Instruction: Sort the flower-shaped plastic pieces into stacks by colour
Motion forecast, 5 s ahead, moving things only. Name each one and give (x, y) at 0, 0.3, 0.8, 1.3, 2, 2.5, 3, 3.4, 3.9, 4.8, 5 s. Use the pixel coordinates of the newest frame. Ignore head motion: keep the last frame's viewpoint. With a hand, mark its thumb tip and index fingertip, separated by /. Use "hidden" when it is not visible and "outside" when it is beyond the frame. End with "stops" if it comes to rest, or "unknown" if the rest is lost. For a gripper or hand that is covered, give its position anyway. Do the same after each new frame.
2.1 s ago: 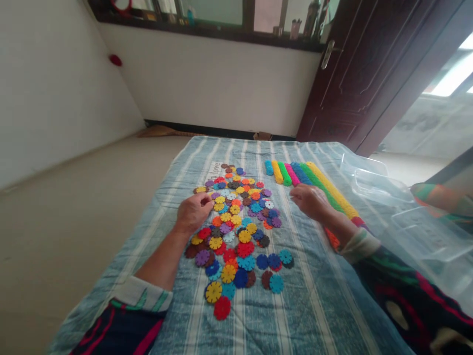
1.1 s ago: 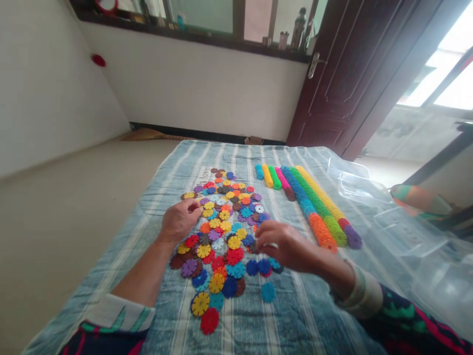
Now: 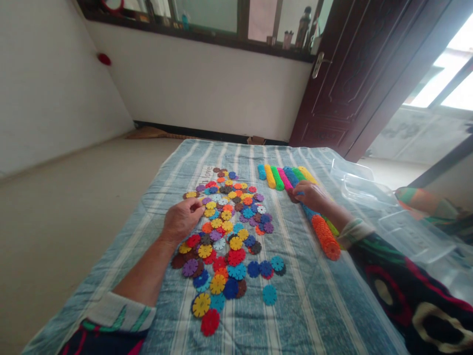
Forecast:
brown flower piece: (241, 288) (241, 288) (241, 294) (243, 289) (280, 222) (295, 197) (294, 197) (295, 201) stops
right hand: (296, 195)/(293, 199) (266, 230)/(268, 235) (238, 305)/(245, 296) (241, 289)/(248, 296) unknown

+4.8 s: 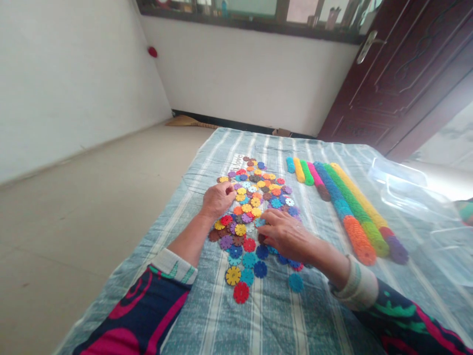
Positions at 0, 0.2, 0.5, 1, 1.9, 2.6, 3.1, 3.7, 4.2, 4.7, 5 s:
brown flower piece: (261, 240) (261, 237) (275, 216) (325, 192) (326, 196) (326, 196) (326, 196) (326, 196) hidden hidden hidden
brown flower piece: hidden hidden (240, 237) (240, 237) (240, 237) (240, 237) (240, 240) (247, 236) (325, 192) stops
right hand: (264, 239)/(265, 243) (264, 235)/(264, 243) (272, 216)/(272, 219) (324, 190)/(323, 194) (284, 217)/(286, 221) (244, 249)/(244, 236) (241, 240)/(242, 240) (244, 242)/(247, 244) (325, 189)/(327, 194) (327, 192)/(326, 195) (326, 196)/(323, 196)

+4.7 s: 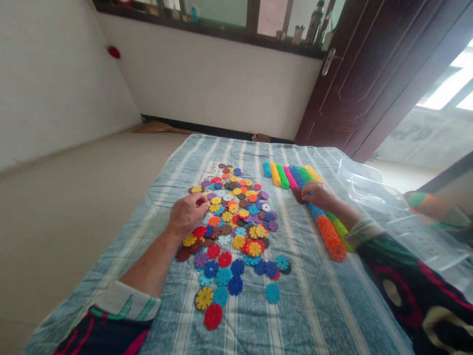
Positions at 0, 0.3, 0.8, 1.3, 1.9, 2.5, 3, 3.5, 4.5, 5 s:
brown flower piece: (225, 230) (225, 230) (225, 230) (224, 233) (268, 203) (301, 200) (301, 200) (301, 201) stops
right hand: (303, 196)/(302, 199) (302, 200)/(300, 200) (296, 203)/(295, 205) (224, 242)/(229, 238) (268, 202)/(271, 210) (302, 196)/(305, 204) (303, 202)/(300, 203) (302, 202)/(300, 204) (216, 239)/(222, 242) (220, 232)/(222, 241)

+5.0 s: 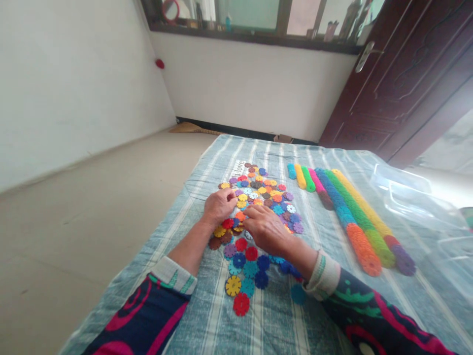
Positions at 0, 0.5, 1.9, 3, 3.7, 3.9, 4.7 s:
brown flower piece: (243, 228) (328, 199) (329, 202) hidden (328, 207) stops
right hand: (246, 224)/(248, 233) (324, 194)/(327, 203) (329, 204)/(326, 203) (293, 215)/(294, 220) (241, 233)/(246, 231) (237, 234)/(239, 234) (238, 229)/(241, 236)

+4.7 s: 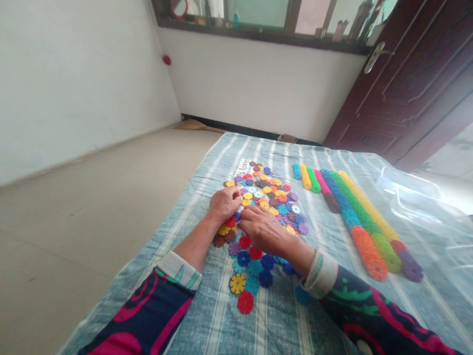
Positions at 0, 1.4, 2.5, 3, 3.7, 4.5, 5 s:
brown flower piece: (240, 229) (335, 205) hidden (335, 209) (335, 209) hidden hidden
brown flower piece: (230, 237) (230, 237) (230, 237) (231, 237) (238, 231) (304, 213) (336, 205)
right hand: (243, 227)/(245, 234) (337, 203)/(332, 206) (312, 214)/(307, 212) (229, 245)/(236, 243) (238, 231)/(240, 238) unknown

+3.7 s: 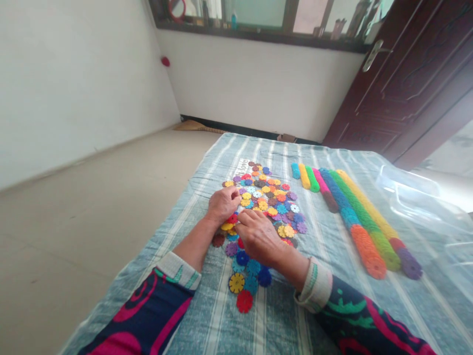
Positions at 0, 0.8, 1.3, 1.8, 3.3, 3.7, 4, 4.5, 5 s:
brown flower piece: (237, 231) (303, 213) (335, 204) (334, 205) (335, 208) hidden hidden hidden hidden
brown flower piece: (218, 240) (218, 240) (218, 240) (218, 240) (218, 237) (309, 197) (335, 203) stops

